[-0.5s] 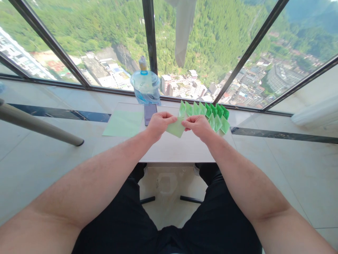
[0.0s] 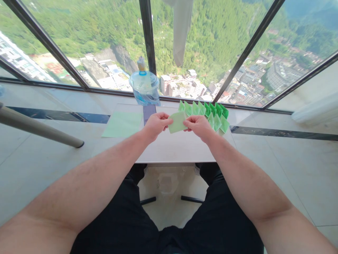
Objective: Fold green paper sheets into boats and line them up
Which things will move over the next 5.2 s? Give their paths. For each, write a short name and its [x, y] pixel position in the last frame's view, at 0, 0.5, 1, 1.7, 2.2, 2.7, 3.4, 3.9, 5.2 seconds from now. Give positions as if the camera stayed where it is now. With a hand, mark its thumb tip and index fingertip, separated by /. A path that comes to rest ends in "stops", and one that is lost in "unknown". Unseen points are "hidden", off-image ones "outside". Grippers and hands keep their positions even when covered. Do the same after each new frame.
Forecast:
left hand: [175, 122]/[171, 121] [176, 131]/[174, 129] [177, 131]/[175, 128] [174, 126]/[170, 123] [175, 126]/[171, 124] [179, 128]/[175, 126] [178, 127]/[176, 123] [177, 123]/[175, 121] [171, 125]/[172, 123]
right hand: [182, 123]/[185, 126] [183, 122]/[186, 123] [185, 120]/[188, 123] [186, 126]/[189, 125] [186, 128]/[190, 126] [183, 128]/[183, 129] [184, 126]/[183, 125] [186, 125]/[184, 123] [190, 129]/[186, 127]

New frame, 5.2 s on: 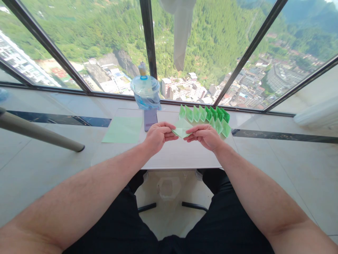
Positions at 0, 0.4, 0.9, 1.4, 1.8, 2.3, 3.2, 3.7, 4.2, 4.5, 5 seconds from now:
left hand: [172, 131]/[174, 129] [179, 128]/[168, 124] [179, 128]/[171, 121] [179, 128]/[172, 122] [181, 128]/[175, 123] [181, 128]/[175, 123] [182, 130]/[178, 128] [180, 129]/[174, 133] [175, 126]/[173, 131] [179, 135]/[184, 131] [177, 128]/[174, 129]
right hand: [192, 135]/[187, 133] [190, 130]/[189, 123] [188, 126]/[189, 130] [189, 126]/[191, 130] [185, 127]/[189, 132] [181, 130]/[181, 130] [181, 130]/[182, 131] [184, 128]/[186, 132] [187, 124]/[189, 124] [176, 129]/[178, 127] [181, 131]/[182, 132]

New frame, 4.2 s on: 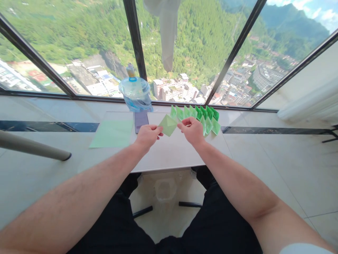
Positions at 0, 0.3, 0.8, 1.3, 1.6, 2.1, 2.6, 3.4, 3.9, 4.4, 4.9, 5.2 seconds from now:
folded light green paper: [168, 125] [169, 126] [171, 130] [171, 128] [172, 129] [172, 132] stops
left hand: [166, 127]/[164, 131] [170, 135]/[175, 132] [167, 128]/[165, 130] [170, 130]/[166, 132] [171, 130]/[169, 131] [167, 128]/[169, 127] [164, 129]/[164, 129] [173, 130]/[168, 129] [173, 129]/[168, 130] [170, 128]/[169, 128] [169, 127]/[169, 128] [172, 131]/[169, 131]
right hand: [177, 124]/[180, 125] [167, 130]/[169, 128] [172, 131]/[173, 133] [174, 128]/[174, 133] [175, 129]/[173, 132] [179, 130]/[173, 126] [181, 134]/[175, 130] [173, 131]/[173, 131] [172, 131]/[173, 133] stops

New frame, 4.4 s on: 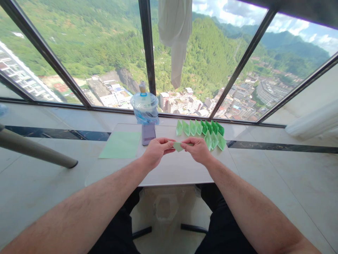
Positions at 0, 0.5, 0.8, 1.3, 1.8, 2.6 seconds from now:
left hand: [177, 142]/[176, 142] [177, 141]/[176, 142] [179, 146]/[176, 145] [178, 148]/[177, 149] stops

